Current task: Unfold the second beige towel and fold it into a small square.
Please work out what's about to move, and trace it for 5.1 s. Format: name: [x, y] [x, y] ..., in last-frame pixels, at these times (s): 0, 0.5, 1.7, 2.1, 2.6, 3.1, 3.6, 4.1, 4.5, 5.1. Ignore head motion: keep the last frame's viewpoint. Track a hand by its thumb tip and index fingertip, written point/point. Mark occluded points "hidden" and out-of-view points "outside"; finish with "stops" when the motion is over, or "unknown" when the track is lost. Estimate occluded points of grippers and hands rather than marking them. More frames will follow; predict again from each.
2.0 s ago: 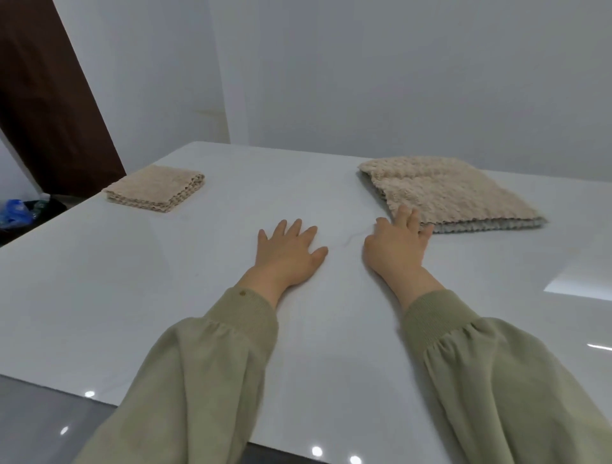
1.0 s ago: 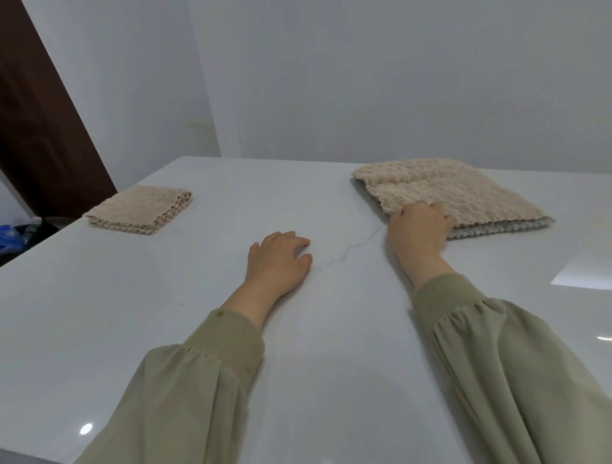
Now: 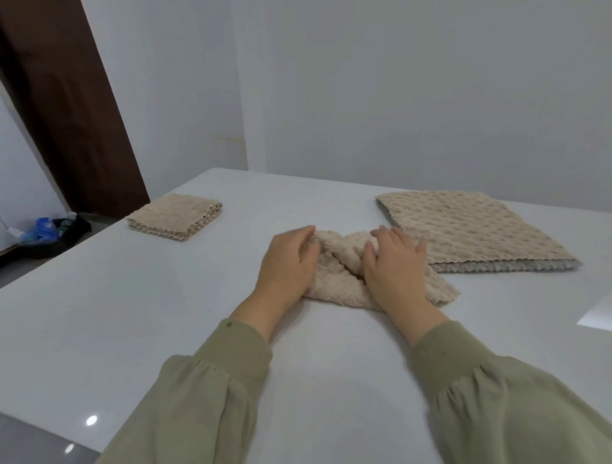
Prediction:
beige textured towel: [359, 268] [353, 274] [339, 277] [336, 280] [334, 266] [337, 276] [331, 287] [328, 302] [330, 308] [332, 306]
left hand: [315, 239]/[312, 220] [322, 284]/[330, 273] [278, 239]/[270, 232] [317, 254]/[312, 260] [313, 266]/[306, 240] [308, 278]/[308, 279] [283, 299]/[311, 295] [301, 292]/[303, 276] [300, 295]/[297, 274] [297, 311]/[291, 274]
right hand: [371, 243]/[373, 235] [352, 264]/[369, 287] [315, 274]/[325, 258] [330, 257]/[336, 262] [357, 236]/[362, 222] [344, 285]/[346, 272] [359, 293]/[356, 295] [364, 291]/[366, 307] [364, 297]/[367, 274] [370, 299]/[376, 270]

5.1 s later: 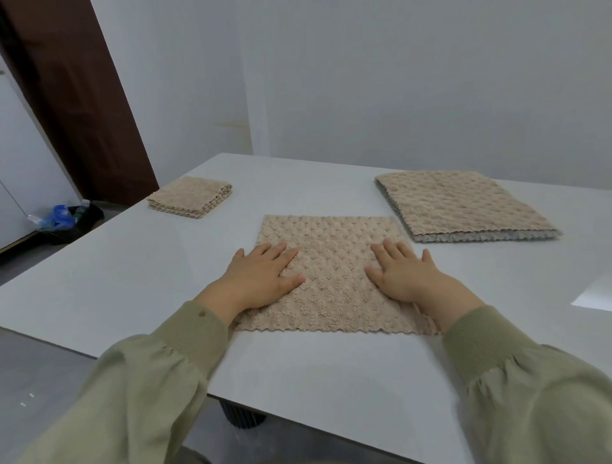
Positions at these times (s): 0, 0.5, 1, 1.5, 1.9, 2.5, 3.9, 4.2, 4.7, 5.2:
beige textured towel: [333, 268] [334, 269] [332, 273] [330, 273] [331, 268] [329, 238] [326, 220] stops
left hand: [303, 274]/[297, 245] [282, 227]/[282, 217] [269, 218]/[273, 203] [275, 215]/[265, 221] [263, 207]/[267, 208] [262, 192]/[268, 196] [269, 206]/[273, 208] [275, 225]/[277, 221] [273, 238]/[274, 231] [273, 240]/[273, 234]
right hand: [367, 264]/[373, 241] [369, 231]/[371, 228] [379, 217]/[379, 206] [391, 224]/[383, 220] [400, 208]/[404, 213] [388, 203]/[378, 204] [386, 213]/[379, 210] [396, 222]/[388, 222] [402, 226]/[392, 224] [401, 231]/[393, 230]

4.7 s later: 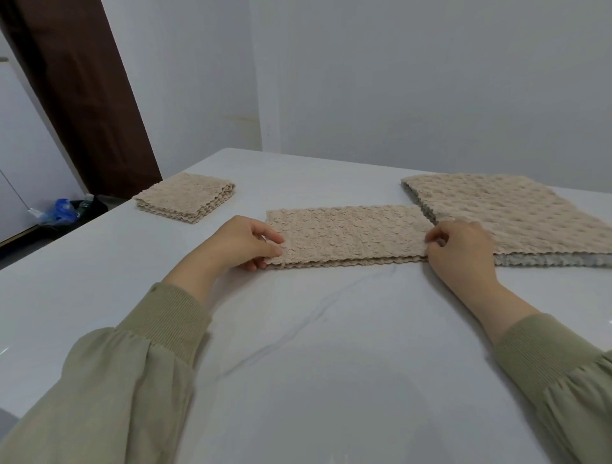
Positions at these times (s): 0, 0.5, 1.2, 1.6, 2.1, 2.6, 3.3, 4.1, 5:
beige textured towel: [348, 235] [348, 235] [348, 234] [333, 245] [332, 250] stops
left hand: [280, 252]/[282, 243] [281, 253]/[281, 246] [309, 259]/[310, 259] [276, 265]/[287, 271] [312, 245]/[309, 221] [305, 238]/[294, 216] [303, 229]/[287, 217] [310, 224]/[301, 209] [330, 250]/[320, 222]
right hand: [442, 242]/[428, 238] [440, 248]/[429, 246] [388, 258]/[394, 258] [378, 269]/[385, 273] [337, 236]/[342, 221] [377, 222]/[390, 201] [373, 232]/[376, 215] [391, 216]/[390, 229] [388, 220]/[391, 213]

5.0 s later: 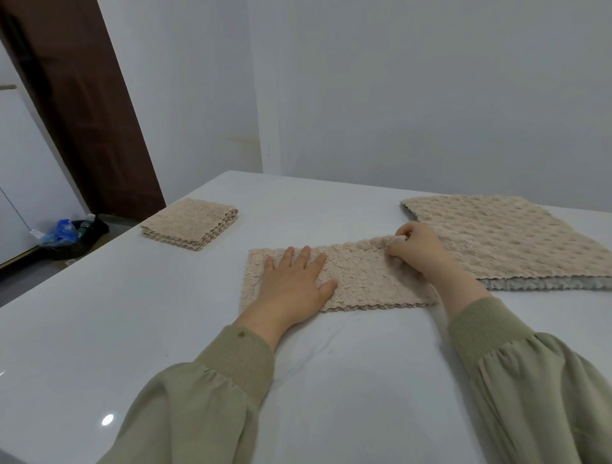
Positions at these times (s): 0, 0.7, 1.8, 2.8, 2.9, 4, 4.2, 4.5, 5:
beige textured towel: [339, 277] [349, 269] [329, 261] [347, 295] [346, 284] [353, 289] stops
left hand: [334, 277]/[323, 248] [334, 246]/[338, 214] [315, 231]/[304, 244] [296, 237]/[299, 241] [290, 238]/[298, 237] [326, 286]/[336, 282] [323, 298]/[328, 282] [323, 302]/[326, 285] [350, 306]/[351, 272]
right hand: [389, 246]/[392, 239] [353, 236]/[354, 228] [365, 234]/[352, 238] [372, 219]/[370, 224] [374, 214]/[364, 215] [397, 276]/[394, 273] [399, 287]/[394, 284] [403, 291]/[393, 288] [393, 295]/[388, 298]

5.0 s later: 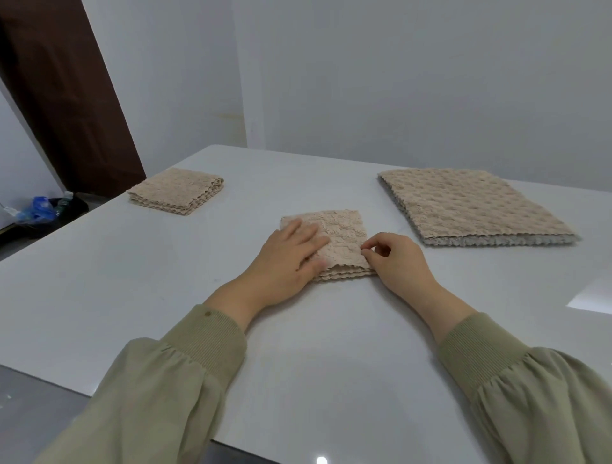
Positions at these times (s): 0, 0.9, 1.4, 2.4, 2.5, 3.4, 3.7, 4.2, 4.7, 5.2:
beige textured towel: [330, 244] [328, 243] [329, 242] [324, 245] [321, 247] [319, 247] [317, 249] [321, 250] [326, 247] [330, 242]
left hand: [326, 257]/[328, 229] [314, 267]/[318, 262] [320, 246]/[315, 264] [319, 259]/[320, 233] [319, 259]/[315, 233] [284, 222]/[292, 223] [273, 225]/[283, 227] [310, 243]/[304, 221] [303, 245]/[295, 221] [305, 270]/[312, 263]
right hand: [364, 250]/[361, 252] [365, 272]/[360, 263] [363, 266]/[361, 265] [347, 217]/[334, 206] [333, 224]/[324, 212] [334, 232]/[326, 215] [333, 234]/[325, 217] [334, 235]/[327, 217] [356, 239]/[359, 220] [359, 268]/[359, 248]

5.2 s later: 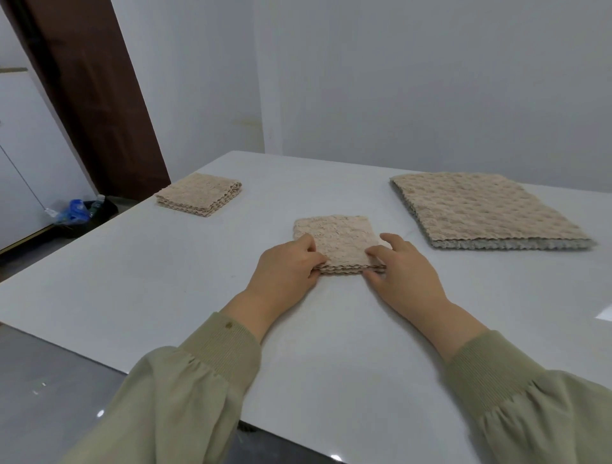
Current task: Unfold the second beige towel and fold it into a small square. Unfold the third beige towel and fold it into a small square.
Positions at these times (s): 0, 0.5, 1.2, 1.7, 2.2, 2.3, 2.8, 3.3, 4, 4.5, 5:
beige textured towel: [338, 243] [346, 200] [354, 176] stops
beige textured towel: [478, 207] [478, 207] [478, 207] [478, 207] [478, 207] [478, 207] [480, 205] [484, 200] [478, 223] [402, 255] [376, 275]
left hand: [315, 269]/[321, 262] [313, 220]/[324, 215] [329, 188]/[337, 178] [343, 218]/[341, 207] [347, 255]/[338, 233] [347, 254]/[339, 233] [349, 253]/[343, 232] [349, 252]/[344, 231] [349, 252]/[343, 232] [296, 224]/[301, 217] [329, 240]/[322, 244]
right hand: [366, 268]/[367, 250] [358, 218]/[364, 214] [363, 191]/[369, 185] [377, 217]/[378, 211] [427, 255]/[428, 243] [426, 253]/[429, 241] [440, 237]/[440, 225] [456, 208]/[448, 214] [442, 226]/[438, 235] [355, 243]/[353, 243] [343, 265]/[357, 234]

